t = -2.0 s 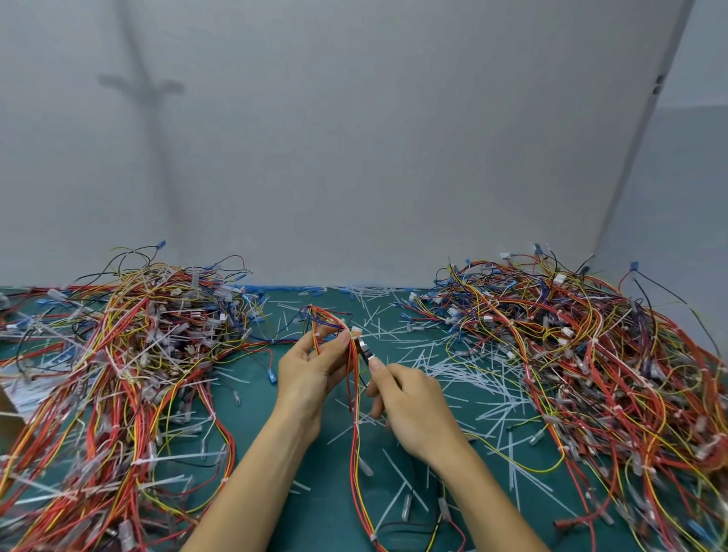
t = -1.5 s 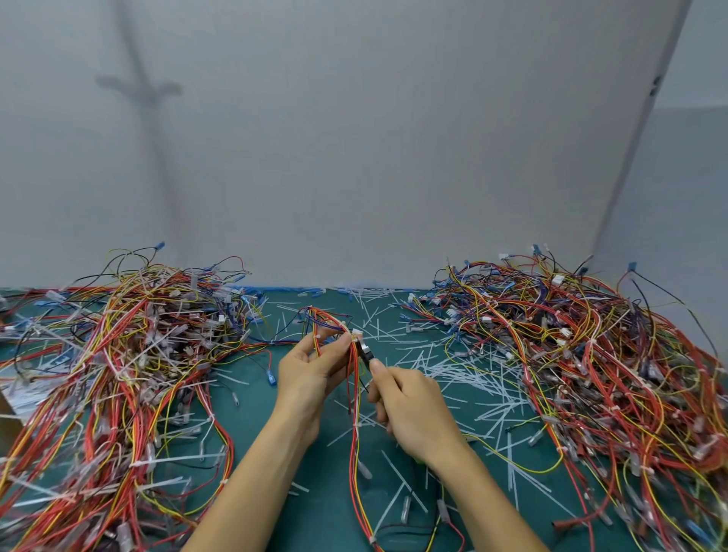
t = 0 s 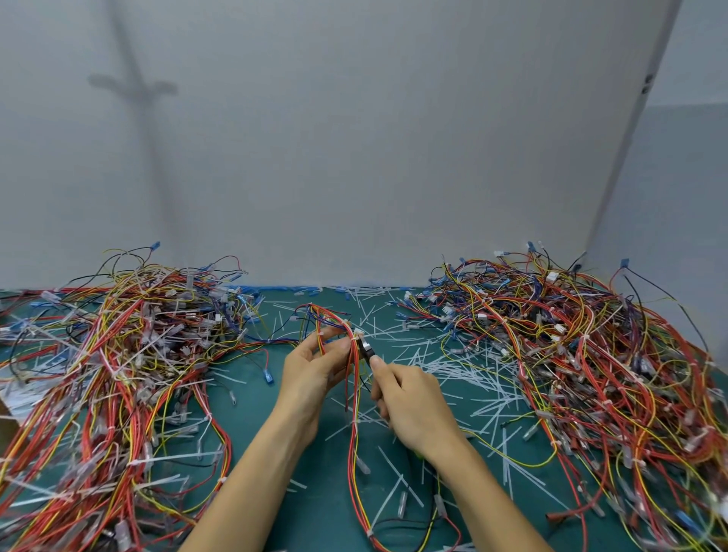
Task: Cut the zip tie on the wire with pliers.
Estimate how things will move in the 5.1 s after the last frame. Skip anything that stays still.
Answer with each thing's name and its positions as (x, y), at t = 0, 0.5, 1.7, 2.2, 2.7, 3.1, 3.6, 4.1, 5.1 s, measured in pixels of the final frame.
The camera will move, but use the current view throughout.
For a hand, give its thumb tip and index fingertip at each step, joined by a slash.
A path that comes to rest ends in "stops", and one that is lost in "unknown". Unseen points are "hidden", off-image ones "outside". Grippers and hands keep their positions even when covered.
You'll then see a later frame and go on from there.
green-handled cutting pliers: (370, 356) (372, 357) (410, 374) (417, 358) (455, 338) (410, 375) (383, 393) stops
red and yellow wire harness: (354, 410) (355, 411) (329, 435) (301, 423) (301, 458) (295, 461) (296, 465) stops
left hand: (353, 342)/(351, 330) (360, 347)/(351, 330) (332, 352)/(294, 315) (386, 357)/(377, 382) (346, 343)/(353, 356) (343, 344)/(352, 339) (347, 339)/(356, 327) (357, 341)/(366, 325) (358, 344)/(367, 329)
right hand: (374, 353)/(377, 399) (374, 352)/(379, 399) (406, 391)/(402, 385) (392, 373)/(401, 369) (451, 317)/(433, 323) (406, 325)/(393, 361) (371, 355)/(371, 401) stops

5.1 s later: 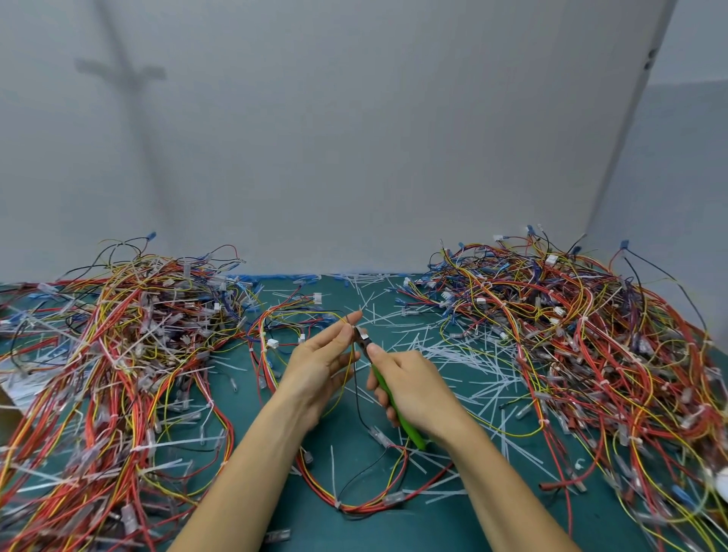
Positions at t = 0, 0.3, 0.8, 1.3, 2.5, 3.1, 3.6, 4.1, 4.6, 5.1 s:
green-handled cutting pliers: (382, 380) (392, 369) (392, 358) (380, 359) (373, 359) (359, 346) (360, 345) (377, 331) (371, 375) (389, 347)
red and yellow wire harness: (299, 451) (297, 450) (277, 421) (305, 407) (332, 381) (336, 380) (338, 381) (335, 370) (323, 358) (351, 356)
left hand: (357, 329)/(366, 314) (331, 323)/(331, 323) (267, 357)/(244, 364) (290, 338)/(275, 319) (333, 329)/(333, 317) (338, 324)/(337, 313) (345, 327)/(343, 316) (332, 317)/(330, 307) (317, 317)/(307, 308) (351, 323)/(354, 314)
right hand: (370, 341)/(369, 389) (384, 326)/(377, 373) (369, 358)/(375, 371) (344, 360)/(367, 375) (357, 348)/(360, 361) (360, 341)/(370, 377) (363, 342)/(363, 373) (377, 326)/(373, 362) (330, 369)/(351, 364) (368, 352)/(378, 369)

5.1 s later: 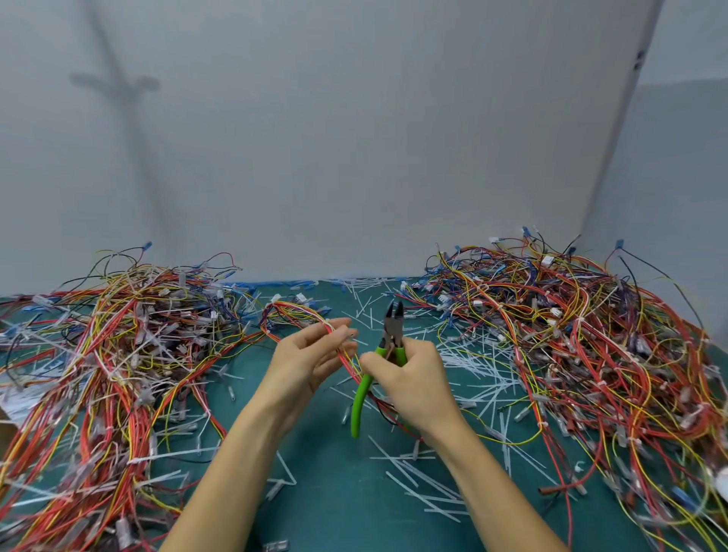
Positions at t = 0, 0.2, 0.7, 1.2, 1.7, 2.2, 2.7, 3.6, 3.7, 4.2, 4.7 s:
green-handled cutting pliers: (384, 353) (393, 348) (420, 361) (397, 357) (405, 355) (365, 347) (401, 440) (405, 446) (405, 446) (404, 449) (410, 359)
red and yellow wire harness: (347, 362) (344, 348) (337, 340) (317, 334) (331, 323) (335, 321) (337, 321) (340, 322) (340, 322) (341, 322) (330, 322)
left hand: (346, 329)/(350, 320) (371, 352)/(386, 348) (333, 322)/(343, 341) (311, 314)/(338, 317) (335, 325)/(347, 311) (343, 322)/(349, 305) (345, 326)/(355, 306) (351, 331)/(360, 312) (351, 330)/(360, 313) (350, 332)/(359, 313) (336, 325)/(332, 326)
right hand: (363, 358)/(374, 375) (368, 348)/(370, 364) (429, 322)/(420, 333) (409, 327)/(378, 343) (403, 317)/(376, 331) (357, 339)/(358, 384) (357, 341)/(363, 398) (356, 343)/(371, 398) (356, 345)/(370, 400) (357, 344)/(366, 402) (370, 343)/(378, 359)

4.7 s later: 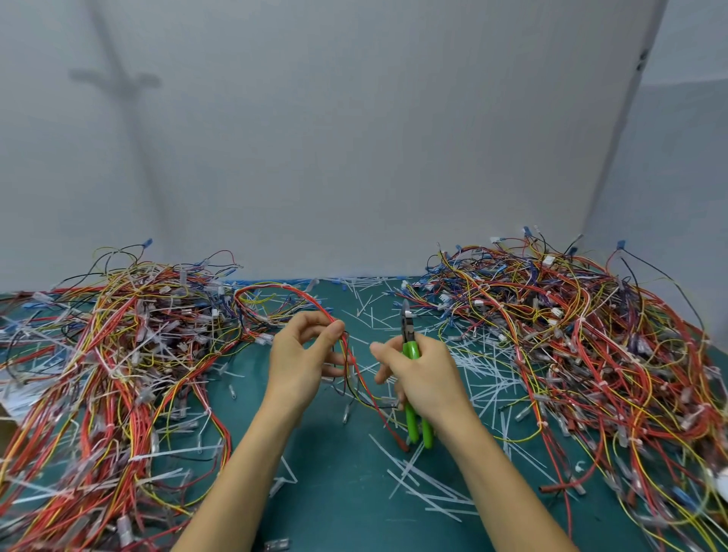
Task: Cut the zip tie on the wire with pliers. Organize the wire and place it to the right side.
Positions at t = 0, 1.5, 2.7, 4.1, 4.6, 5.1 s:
green-handled cutting pliers: (412, 359) (419, 396) (412, 375) (476, 386) stops
red and yellow wire harness: (332, 321) (319, 303) (292, 356) (384, 371) (387, 380) (397, 342)
left hand: (338, 324)/(333, 325) (329, 308)/(340, 308) (274, 325)/(271, 334) (379, 381)/(399, 365) (348, 375)/(350, 376) (304, 349)/(267, 329)
right hand: (371, 341)/(380, 358) (380, 379)/(383, 393) (403, 367)/(425, 365) (409, 319)/(393, 335) (403, 337)/(404, 331) (452, 307)/(458, 291)

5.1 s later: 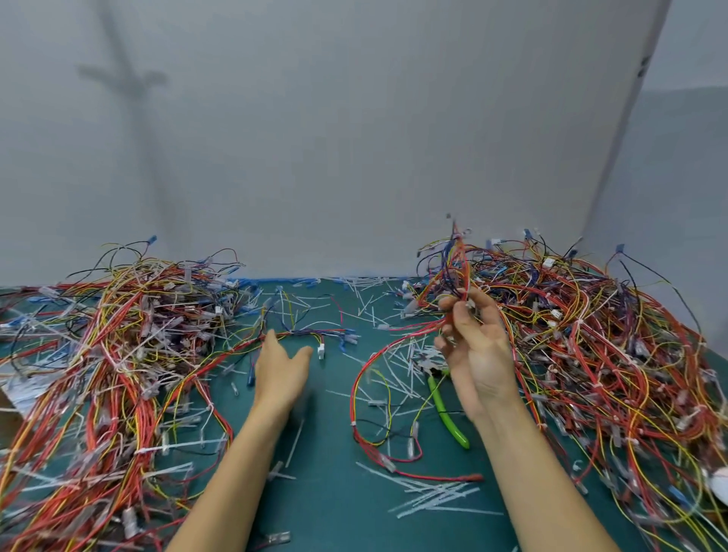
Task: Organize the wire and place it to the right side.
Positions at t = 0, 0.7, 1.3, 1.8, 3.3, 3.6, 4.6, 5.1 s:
red and yellow wire harness: (398, 340) (352, 376) (366, 355) (384, 350) (384, 368) (378, 368) (347, 385) (367, 364)
left hand: (305, 346)/(269, 326) (354, 315)/(365, 315) (385, 337)/(391, 323) (397, 347)/(397, 315) (396, 375)/(393, 365) (387, 373)/(390, 370) (360, 324)/(369, 311) (369, 333)/(355, 306)
right hand: (453, 306)/(459, 290) (367, 362)/(363, 350) (381, 326)/(387, 319) (405, 323)/(401, 325) (430, 306)/(424, 298) (403, 321)/(405, 292) (351, 370)/(350, 365) (373, 342)/(373, 333)

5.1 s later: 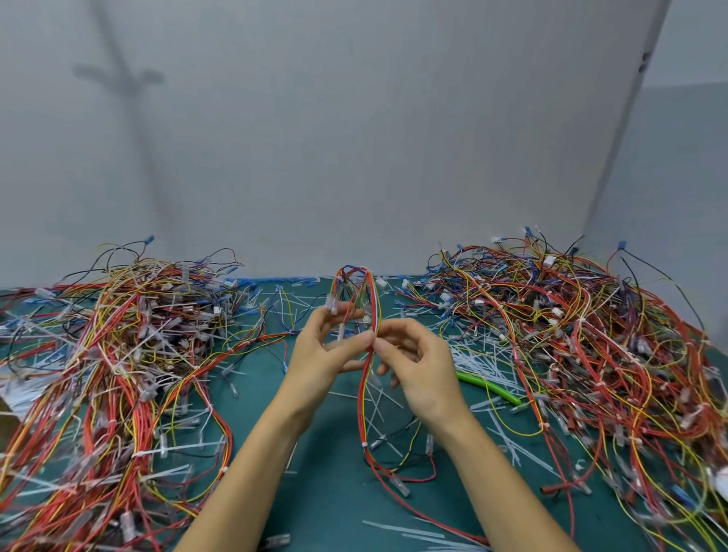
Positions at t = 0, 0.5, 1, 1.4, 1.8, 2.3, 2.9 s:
red and yellow wire harness: (367, 364) (398, 344) (366, 317) (343, 307) (345, 310) (318, 333) (323, 344)
left hand: (369, 333)/(355, 306) (402, 380)/(393, 375) (375, 335)/(377, 330) (351, 316)/(356, 311) (348, 313)/(356, 304) (317, 305)/(329, 307) (328, 329)/(322, 296)
right hand: (373, 342)/(373, 333) (411, 319)/(411, 311) (390, 333)/(382, 326) (365, 373)/(356, 369) (366, 361)/(351, 351) (350, 397)/(334, 392) (362, 364)/(354, 372)

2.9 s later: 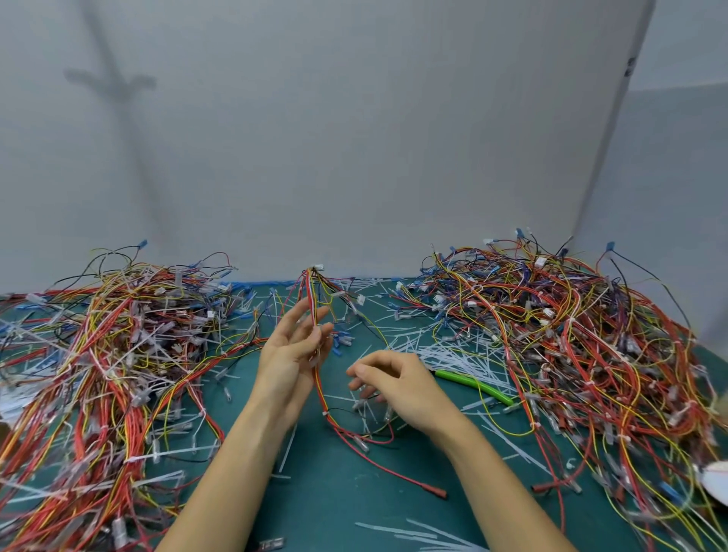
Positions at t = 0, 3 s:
red and yellow wire harness: (316, 347) (573, 355)
left hand: (321, 332)/(315, 299) (409, 282)/(423, 282)
right hand: (355, 366)/(347, 374) (384, 347)/(371, 346)

